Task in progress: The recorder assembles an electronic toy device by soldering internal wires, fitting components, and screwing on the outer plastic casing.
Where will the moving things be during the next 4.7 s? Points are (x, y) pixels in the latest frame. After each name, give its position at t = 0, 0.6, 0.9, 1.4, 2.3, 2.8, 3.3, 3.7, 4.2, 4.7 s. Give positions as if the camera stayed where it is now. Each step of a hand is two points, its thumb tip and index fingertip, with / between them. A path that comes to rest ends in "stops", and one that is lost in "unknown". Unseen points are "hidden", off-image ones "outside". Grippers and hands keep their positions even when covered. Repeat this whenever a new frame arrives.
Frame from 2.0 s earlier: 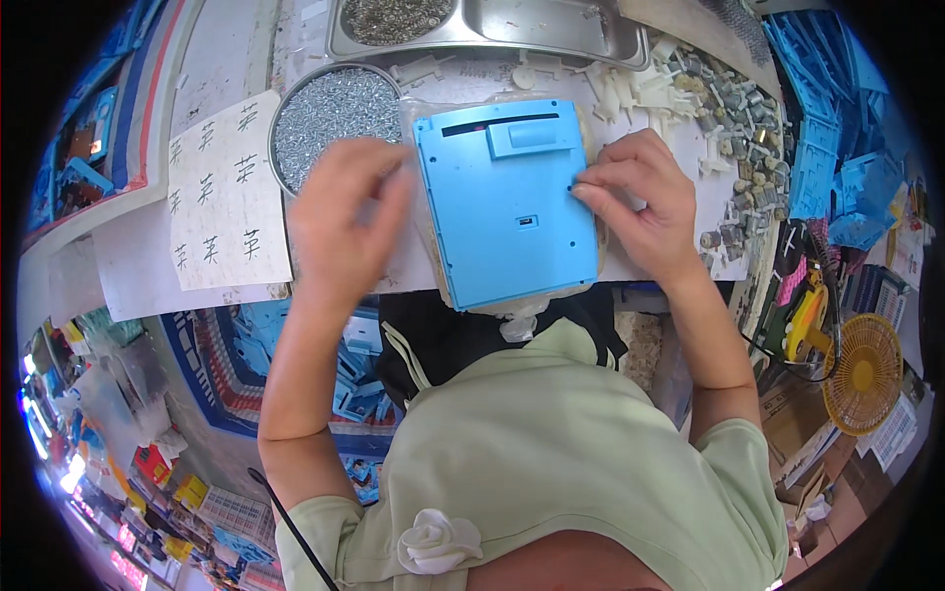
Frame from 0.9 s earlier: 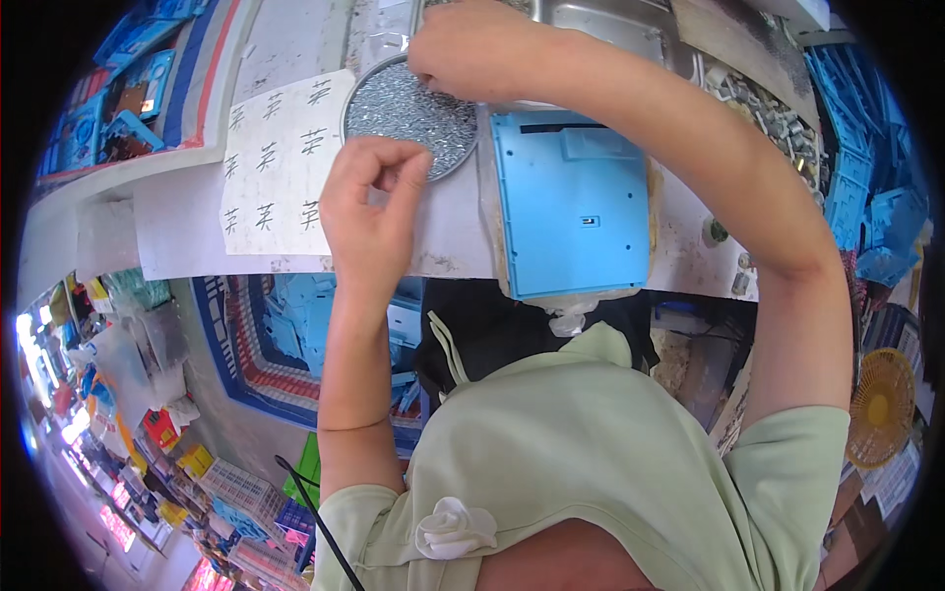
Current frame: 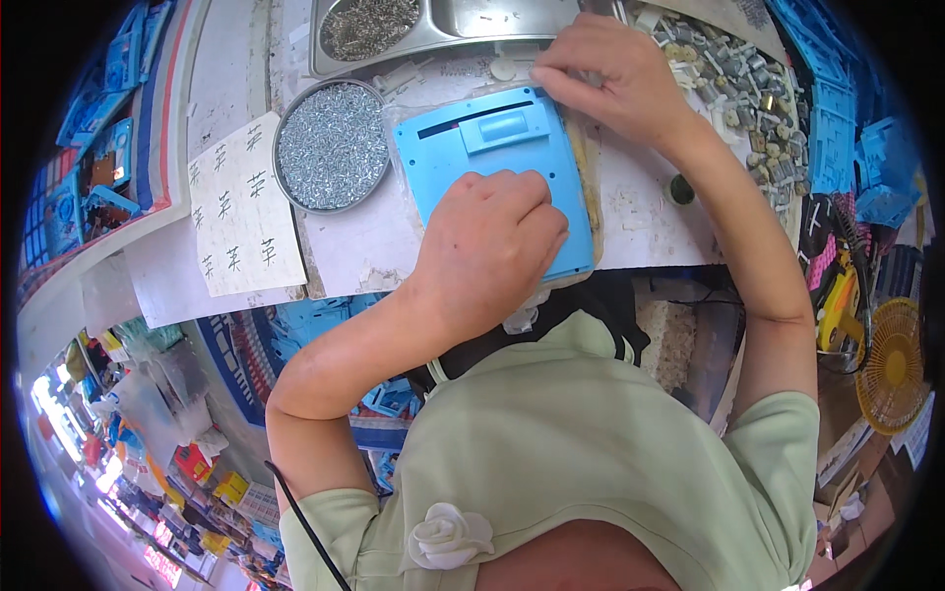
gray electric screwdriver: hidden hidden hidden hidden (747, 313) (655, 262) (767, 330) (749, 364) (759, 357) (738, 241)
left hand: (546, 237)/(552, 232) (543, 238)/(549, 232) (545, 229)/(547, 226) (500, 207)/(490, 201) (533, 246)/(527, 235) (344, 154)/(331, 138) (299, 106)/(287, 115) (479, 208)/(468, 198) (516, 236)/(504, 232) (518, 240)/(507, 237)
right hand: (542, 80)/(547, 73) (560, 76)/(552, 53) (618, 84)/(614, 64) unknown

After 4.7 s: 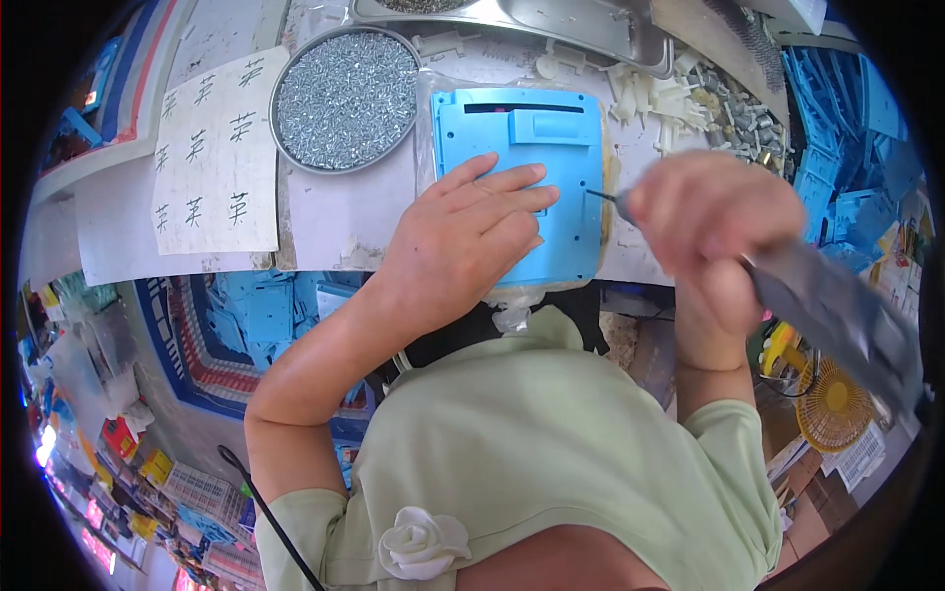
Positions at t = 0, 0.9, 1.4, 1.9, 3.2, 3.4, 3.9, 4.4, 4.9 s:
gray electric screwdriver: (790, 288) (756, 72) (805, 240) (710, 62) (659, 222) (573, 325) (651, 405) (573, 343) (533, 486)
left hand: (530, 238)/(522, 233) (535, 252)/(525, 238) (512, 223)/(503, 213) (457, 198)/(443, 184) (474, 196)/(456, 186) (472, 201)/(452, 196) (349, 119)/(330, 115) (374, 124)/(354, 125) (449, 254)/(443, 250)
right hand: (677, 298)/(698, 257) (662, 80)/(657, 61) (760, 427)/(752, 296) (701, 108)/(635, 31) (721, 353)/(537, 186) (680, 413)/(437, 307) (650, 411)/(544, 359) (444, 355)/(464, 281) (524, 481)/(445, 390)

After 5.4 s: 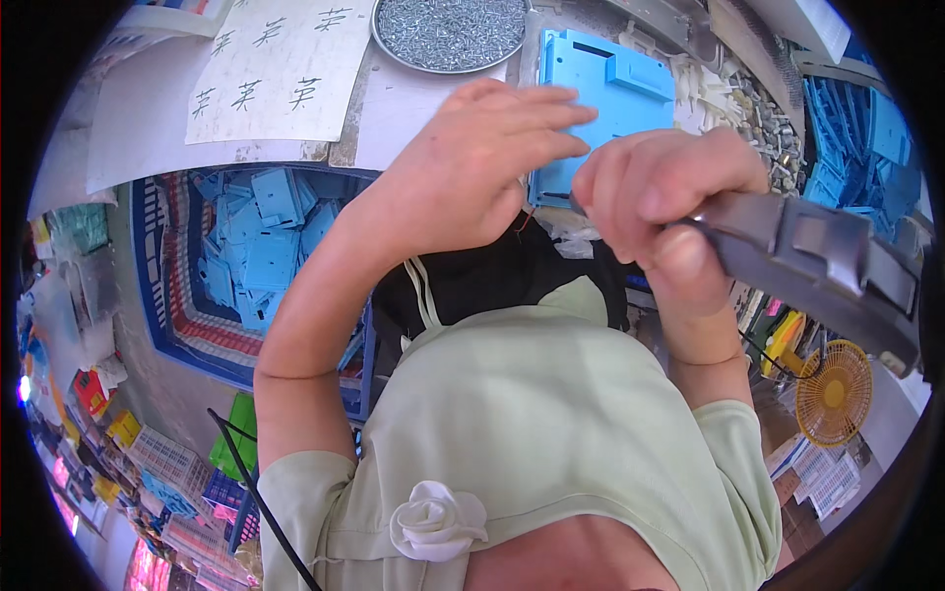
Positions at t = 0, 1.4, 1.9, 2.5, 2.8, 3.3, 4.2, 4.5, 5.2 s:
closed blue plastic toy casing: (605, 118) (605, 118) (600, 123) (232, 314) (287, 328) (281, 302) (305, 262) (315, 257) hidden
gray electric screwdriver: (768, 248) (838, 222) (864, 277) (774, 272) (779, 287) (770, 281) (768, 304) (812, 327) (875, 262)
left hand: (535, 178)/(574, 145) (602, 169)/(633, 153) (599, 64)/(606, 36) (226, 325)/(237, 331) (283, 347)/(288, 347) (278, 311)/(287, 310) (302, 275)/(313, 287) (296, 260)/(280, 274) (625, 201)/(610, 193)
right hand: (674, 249)/(655, 184) (768, 146)/(760, 147) (867, 263)/(861, 208) (679, 256)/(678, 210) (693, 276)/(699, 233) (686, 270)/(678, 218) (694, 291)/(696, 242) (786, 330)/(778, 278) (859, 272)/(860, 215)

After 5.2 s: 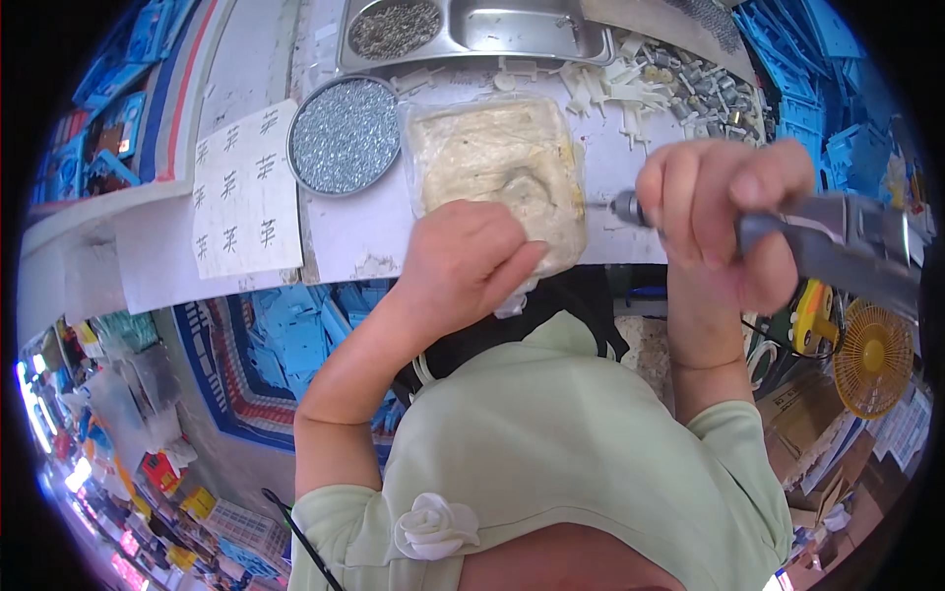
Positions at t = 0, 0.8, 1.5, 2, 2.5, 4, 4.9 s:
gray electric screwdriver: (797, 236) (737, 55) outside (756, 19) (782, 28) hidden hidden
open blue toy casing with circuit board: hidden hidden hidden (142, 38) (132, 48) (490, 181) (496, 188)
left hand: (531, 253)/(507, 253) (515, 117)/(508, 107) (345, 154)/(342, 136) (209, 3)/(185, 12) unknown
right hand: (776, 260)/(746, 178) (657, 18)/outside outside outside (731, 6)/outside (564, 195)/(579, 191) (487, 292)/(472, 254)

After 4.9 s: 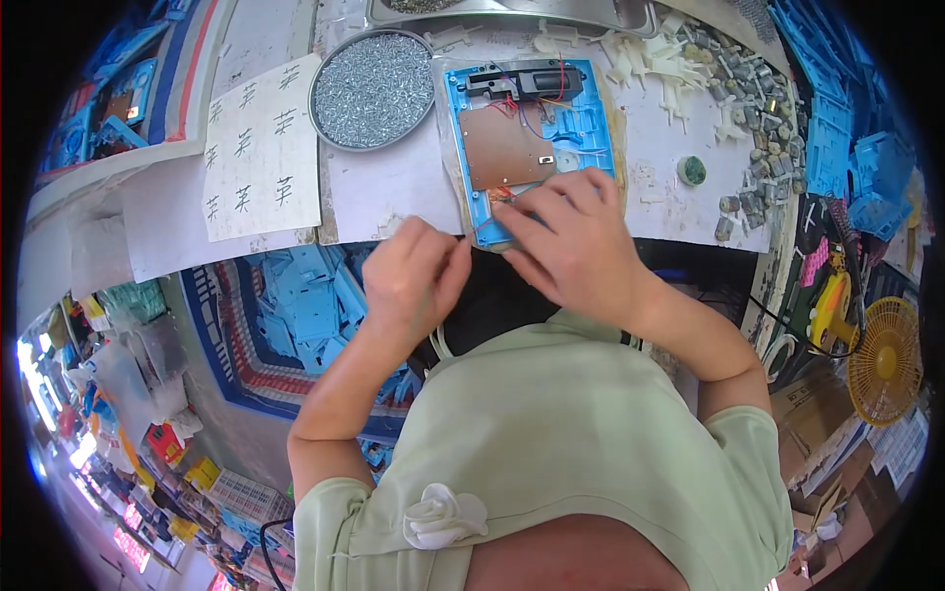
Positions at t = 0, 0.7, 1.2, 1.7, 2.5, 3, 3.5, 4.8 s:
small round black speaker: hidden hidden hidden outside (573, 194) stops
small white plastic latch: hidden hidden hidden hidden hidden hidden (732, 105) (591, 10)
left hand: (464, 250)/(457, 250) (485, 262)/(488, 246) (490, 255)/(495, 239) (487, 246)/(493, 228) (482, 240)/(486, 222) (467, 243)/(471, 225) outside outside
right hand: (518, 258)/(505, 217) (611, 167)/(621, 157) unknown

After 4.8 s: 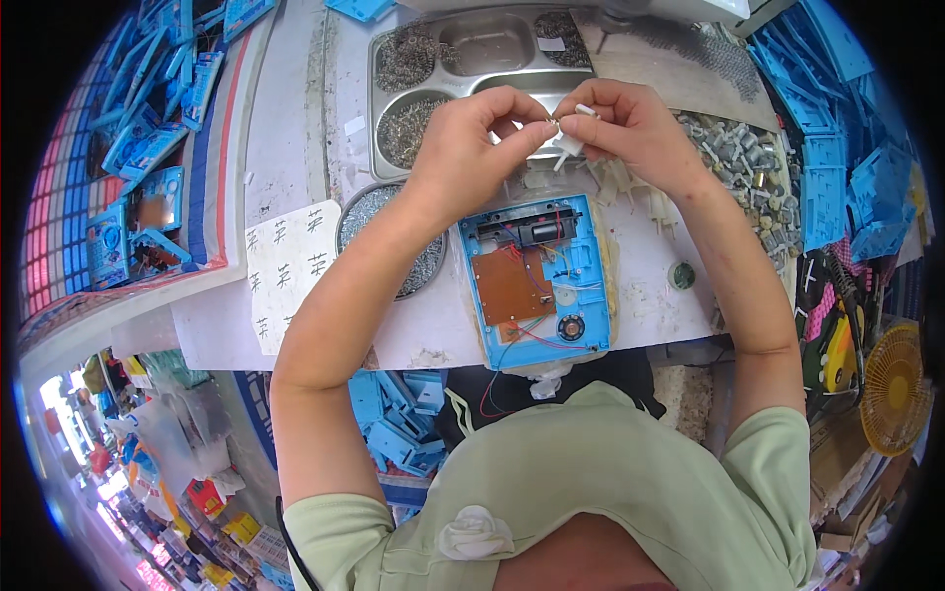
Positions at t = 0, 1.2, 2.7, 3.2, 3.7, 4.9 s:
small white plastic latch: (570, 139) (558, 112) (594, 141) (626, 158) (633, 172) (616, 195)
left hand: (548, 131)/(538, 122) (523, 117)/(516, 126) (444, 63)/(453, 56) (425, 49)/(440, 29) (449, 84)/(478, 71) (462, 53)/(454, 47)
right hand: (564, 125)/(556, 121) (550, 108)/(550, 131) (588, 143)/(591, 139) (622, 161)/(625, 154) (630, 177)/(632, 167) (620, 197)/(623, 181)

